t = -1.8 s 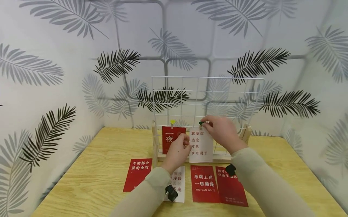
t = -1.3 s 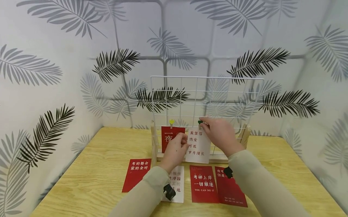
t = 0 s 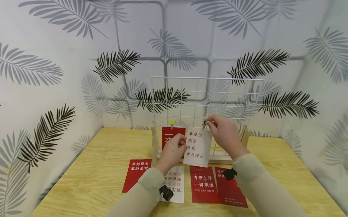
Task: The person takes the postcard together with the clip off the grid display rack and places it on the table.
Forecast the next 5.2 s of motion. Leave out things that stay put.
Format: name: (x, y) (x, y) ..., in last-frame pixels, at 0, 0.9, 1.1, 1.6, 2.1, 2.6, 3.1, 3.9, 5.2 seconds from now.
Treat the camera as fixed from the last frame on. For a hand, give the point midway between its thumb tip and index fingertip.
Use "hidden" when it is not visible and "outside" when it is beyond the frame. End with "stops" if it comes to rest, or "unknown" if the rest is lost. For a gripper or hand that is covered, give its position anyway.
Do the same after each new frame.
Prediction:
white postcard with red text: (197, 148) (194, 148) (193, 150) (186, 150) (168, 147) (149, 144) (130, 136) (138, 133) (144, 142)
dark green heart clip: (204, 125) (214, 127) (216, 129) (225, 133) (238, 138) (248, 144) (262, 156) (277, 171) (275, 183)
left hand: (188, 140) (183, 141) (183, 142) (174, 141) (157, 139) (140, 135) (125, 132) (133, 130) (139, 141)
right hand: (204, 121) (213, 123) (215, 125) (224, 129) (235, 133) (244, 139) (257, 149) (270, 163) (267, 174)

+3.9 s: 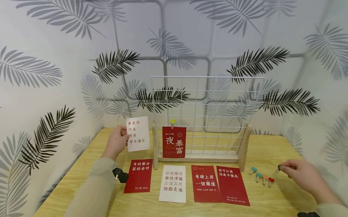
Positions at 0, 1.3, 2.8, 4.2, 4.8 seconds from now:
white postcard with red text: (138, 134) (145, 143) (143, 146) stops
dark green heart clip: (278, 169) (277, 181) stops
left hand: (133, 130) (139, 141) (141, 137) (153, 137) (162, 141)
right hand: (271, 161) (269, 172) (261, 161) (225, 144) (203, 135)

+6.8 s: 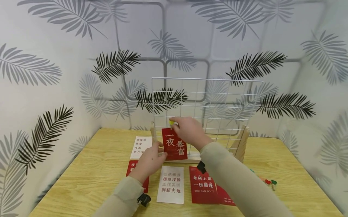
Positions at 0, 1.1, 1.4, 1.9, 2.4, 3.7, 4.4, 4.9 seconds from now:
red postcard with four large characters: (175, 144) (174, 146) (172, 147) (171, 148) (170, 147) (161, 148) (146, 147) (129, 145)
yellow heart clip: (171, 124) (172, 124) (172, 126) (173, 127) (175, 125) (192, 130) (215, 139) (228, 145)
left hand: (167, 145) (166, 145) (165, 146) (163, 146) (163, 146) (153, 148) (140, 147) (125, 145)
right hand: (172, 121) (172, 122) (172, 123) (173, 124) (175, 122) (191, 127) (212, 134) (224, 140)

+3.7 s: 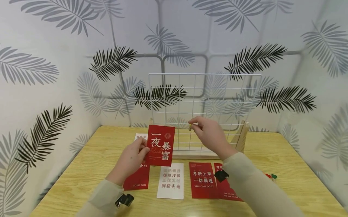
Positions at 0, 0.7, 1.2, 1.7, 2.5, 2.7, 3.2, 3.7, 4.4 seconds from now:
red postcard with four large characters: (160, 145) (145, 144) (128, 143) (118, 146) (109, 158) (109, 161) (108, 167) (108, 171) (108, 172)
yellow heart clip: (190, 127) (213, 135) (227, 141) (241, 147) (264, 162) (268, 165) (279, 174) (281, 179) (281, 181)
left hand: (152, 145) (138, 145) (124, 143) (114, 145) (106, 155) (106, 157) (107, 162) (106, 164) (106, 165)
right hand: (189, 124) (211, 131) (223, 137) (236, 142) (257, 155) (260, 158) (271, 166) (273, 171) (272, 171)

